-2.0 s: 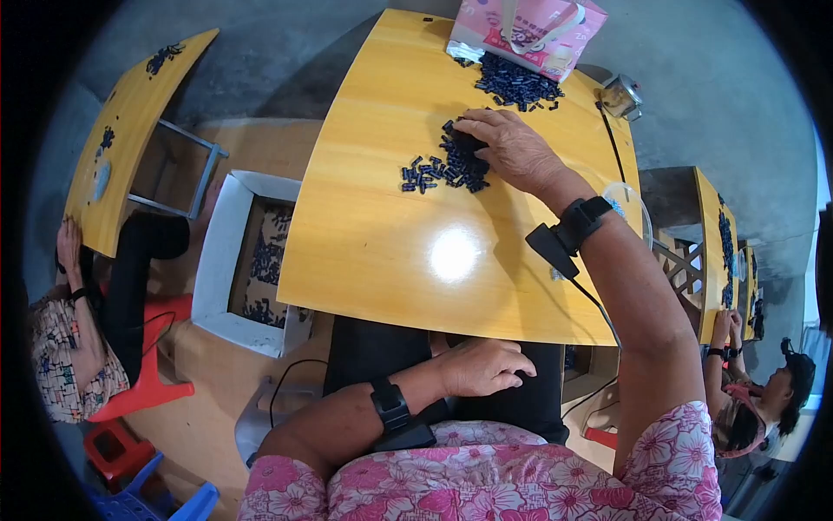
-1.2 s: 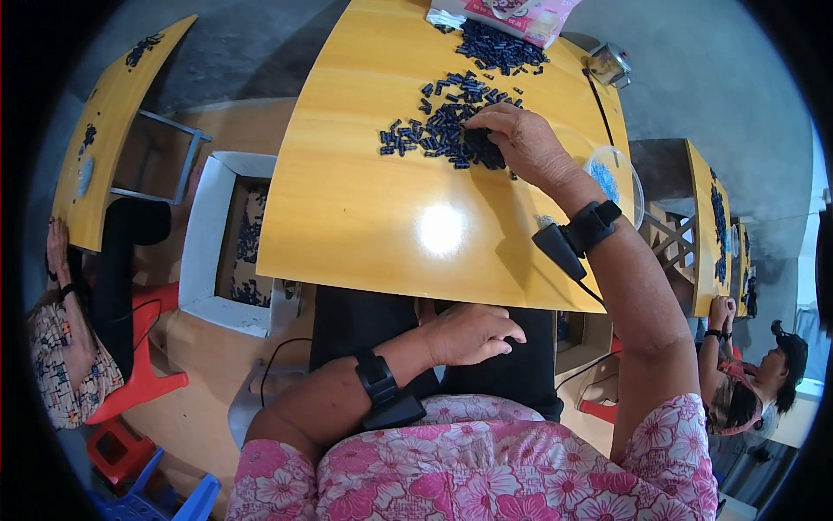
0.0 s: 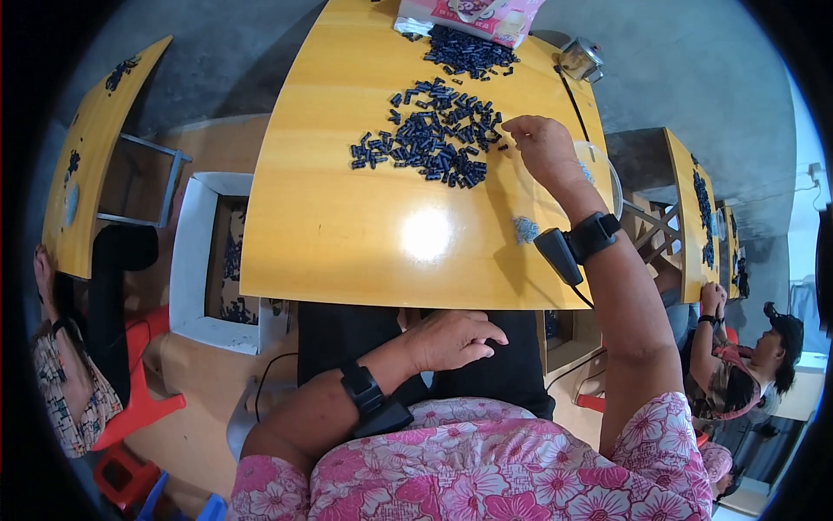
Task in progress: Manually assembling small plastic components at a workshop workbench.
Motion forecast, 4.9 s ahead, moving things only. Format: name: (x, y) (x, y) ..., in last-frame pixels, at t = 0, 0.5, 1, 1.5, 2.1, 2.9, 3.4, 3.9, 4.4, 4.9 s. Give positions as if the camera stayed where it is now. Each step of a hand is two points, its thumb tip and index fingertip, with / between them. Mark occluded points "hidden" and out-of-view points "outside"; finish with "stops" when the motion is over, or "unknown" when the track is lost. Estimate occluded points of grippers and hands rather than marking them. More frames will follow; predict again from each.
small dark plastic shell: hidden hidden hidden hidden (454, 226) (454, 226) (454, 226) (440, 236) (440, 254) (443, 309)
left hand: (490, 354)/(501, 342) (489, 354)/(501, 342) (488, 353)/(500, 341) (487, 355)/(499, 343) (488, 351)/(499, 341) (486, 352)/(497, 341) (479, 351)/(492, 341) (426, 288)/(437, 270) (423, 317)/(429, 299) (440, 317)/(440, 296)
right hand: (519, 140)/(508, 130) (489, 159)/(475, 148) (484, 161)/(471, 151) (484, 172)/(461, 161) (473, 162)/(444, 154) (499, 178)/(482, 165) (492, 201)/(472, 187) (450, 242)/(449, 229) (451, 257)/(449, 248) (450, 311)/(451, 301)

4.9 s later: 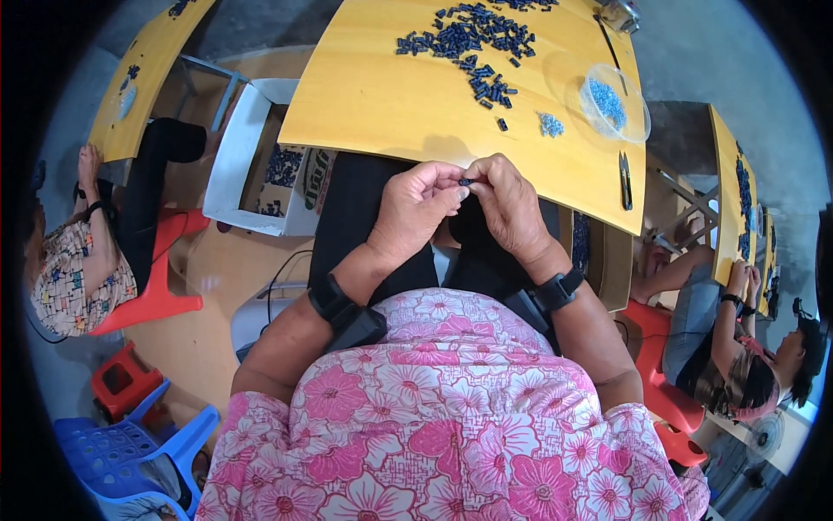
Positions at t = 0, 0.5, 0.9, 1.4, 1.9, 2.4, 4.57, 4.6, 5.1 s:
small dark plastic shell: (465, 182) (469, 188) (466, 198) (464, 215) (459, 207) (461, 200) (480, 209) (480, 208) (473, 204)
tiny light blue insert: hidden hidden hidden hidden hidden (547, 139) (525, 174) (525, 174) (540, 162)
left hand: (461, 191)/(465, 176) (462, 196)/(466, 181) (464, 202)/(465, 208) (458, 216)/(465, 221) (458, 215)/(458, 214) (456, 210)/(458, 205) (474, 217)/(478, 214) (474, 216)/(477, 213) (467, 212)/(471, 210)
right hand: (472, 189)/(473, 175) (477, 195)/(480, 183) (477, 204)/(465, 187) (471, 214)/(460, 204) (465, 210)/(466, 201) (552, 157)/(548, 148) (532, 183)/(534, 176) (532, 183)/(534, 177) (545, 173)/(542, 167)

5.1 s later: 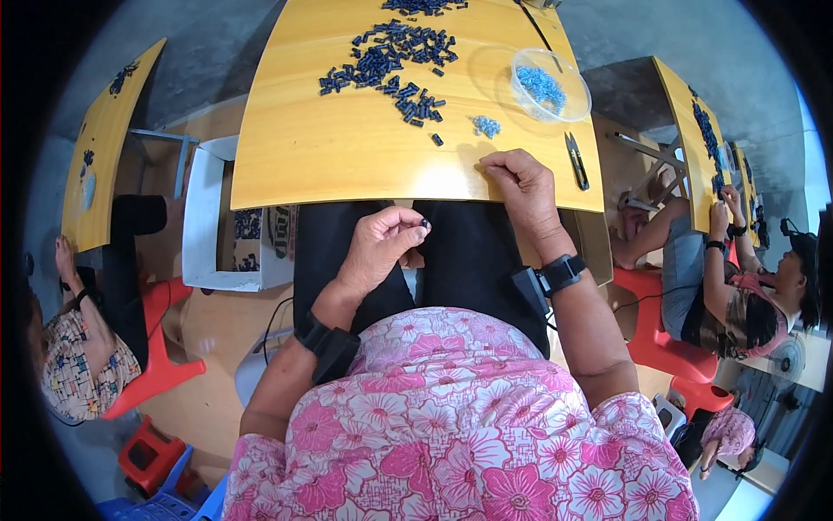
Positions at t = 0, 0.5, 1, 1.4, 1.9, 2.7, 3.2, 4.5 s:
tiny light blue insert: (482, 164) (477, 172) (460, 187) (443, 201) (428, 219) (425, 222) hidden hidden
left hand: (421, 233)/(424, 229) (417, 230)/(421, 226) (418, 228)/(422, 222) (421, 230)/(422, 223) (424, 234)/(421, 232) (426, 234)/(423, 232) (424, 233)/(427, 223) (408, 222)/(410, 218)
right hand: (489, 173)/(485, 169) (490, 179)/(482, 174) (487, 187)/(476, 182) (446, 207)/(444, 195) (434, 220)/(428, 204) (437, 217)/(423, 211) (436, 223)/(411, 218) (425, 185)/(420, 180)

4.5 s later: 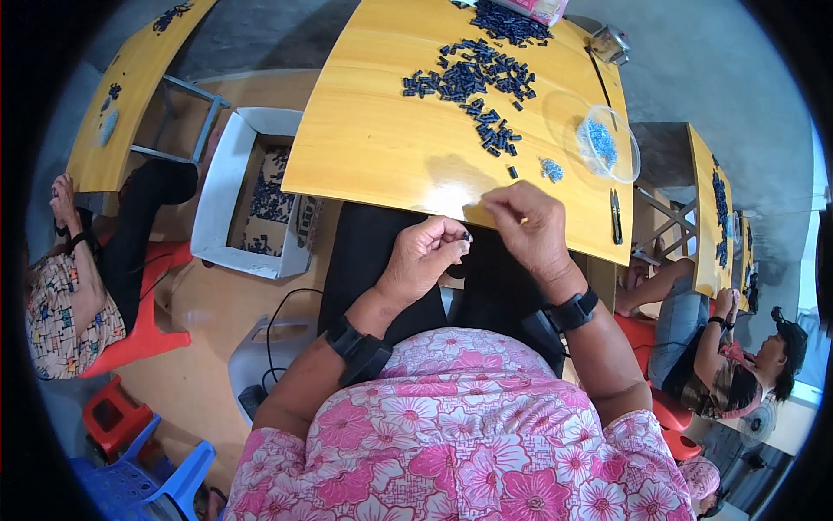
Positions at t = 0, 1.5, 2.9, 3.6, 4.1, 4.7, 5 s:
small dark plastic shell: (469, 238) (474, 245) (483, 202) (484, 199) (482, 193) (471, 222) (466, 254)
small dark plastic shell: hidden (511, 147) (511, 153) (511, 155) (509, 160) (510, 179) (508, 187)
left hand: (464, 244)/(465, 240) (469, 255)/(471, 249) (473, 208)/(473, 199) (474, 206)/(473, 196) (475, 200)/(471, 191) (464, 228)/(464, 220) (460, 262)/(461, 254)
right hand: (488, 213)/(485, 207) (511, 155)/(510, 146) (517, 159)/(517, 151) (513, 160)/(508, 153) (515, 164)/(511, 158) (514, 182)/(511, 179) (514, 192)/(513, 187)

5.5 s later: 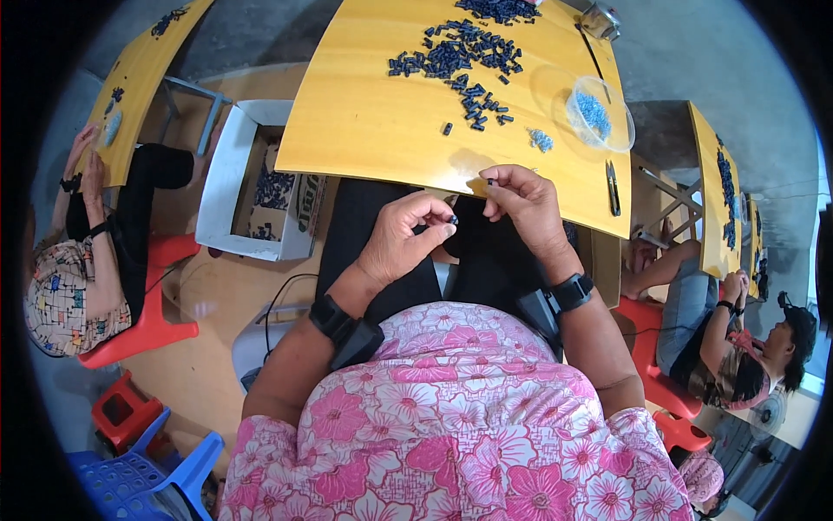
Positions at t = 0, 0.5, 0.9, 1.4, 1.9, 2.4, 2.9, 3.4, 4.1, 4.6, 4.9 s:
small dark plastic shell: (491, 182) (469, 193) (460, 203) (459, 206) (459, 210) (452, 208) (450, 206) (452, 210) (457, 212) (456, 221) (453, 221)
left hand: (447, 229)/(448, 223) (450, 221)/(446, 217) (448, 222)/(446, 217) (447, 223)/(445, 218) (449, 221)/(445, 221) (444, 221)/(444, 220) (443, 219)/(441, 218) (445, 221)/(444, 218) (447, 224)/(453, 203) (469, 247)/(466, 202) (462, 242)/(463, 205)
right hand: (490, 187)/(480, 178) (472, 196)/(462, 186) (469, 202)/(457, 193) (467, 206)/(456, 200) (468, 209)/(456, 203) (460, 209)/(450, 202) (459, 208)/(446, 199) (459, 202)/(450, 203) (461, 222)/(450, 218) (458, 236)/(451, 213) (456, 236)/(449, 214)

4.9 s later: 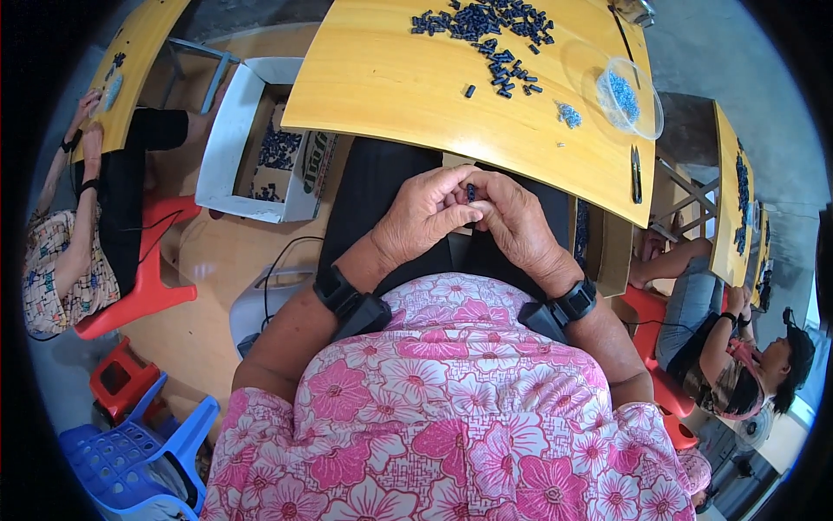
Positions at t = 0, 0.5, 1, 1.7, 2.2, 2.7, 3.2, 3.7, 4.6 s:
left hand: (480, 214)/(483, 176) (486, 200)/(493, 170) (466, 200)/(480, 172) (467, 204)/(482, 184) (471, 206)/(487, 185) (455, 153)/(468, 139) (460, 102)/(459, 87) (451, 103)/(462, 76) (449, 100)/(461, 71)
right hand: (474, 208)/(468, 184) (480, 201)/(469, 182) (659, 256)/(663, 242) (576, 178)/(579, 170) (560, 159)/(557, 145) (559, 158)/(558, 151) (557, 156)/(558, 151) (555, 153)/(556, 144) (559, 153)/(560, 142)

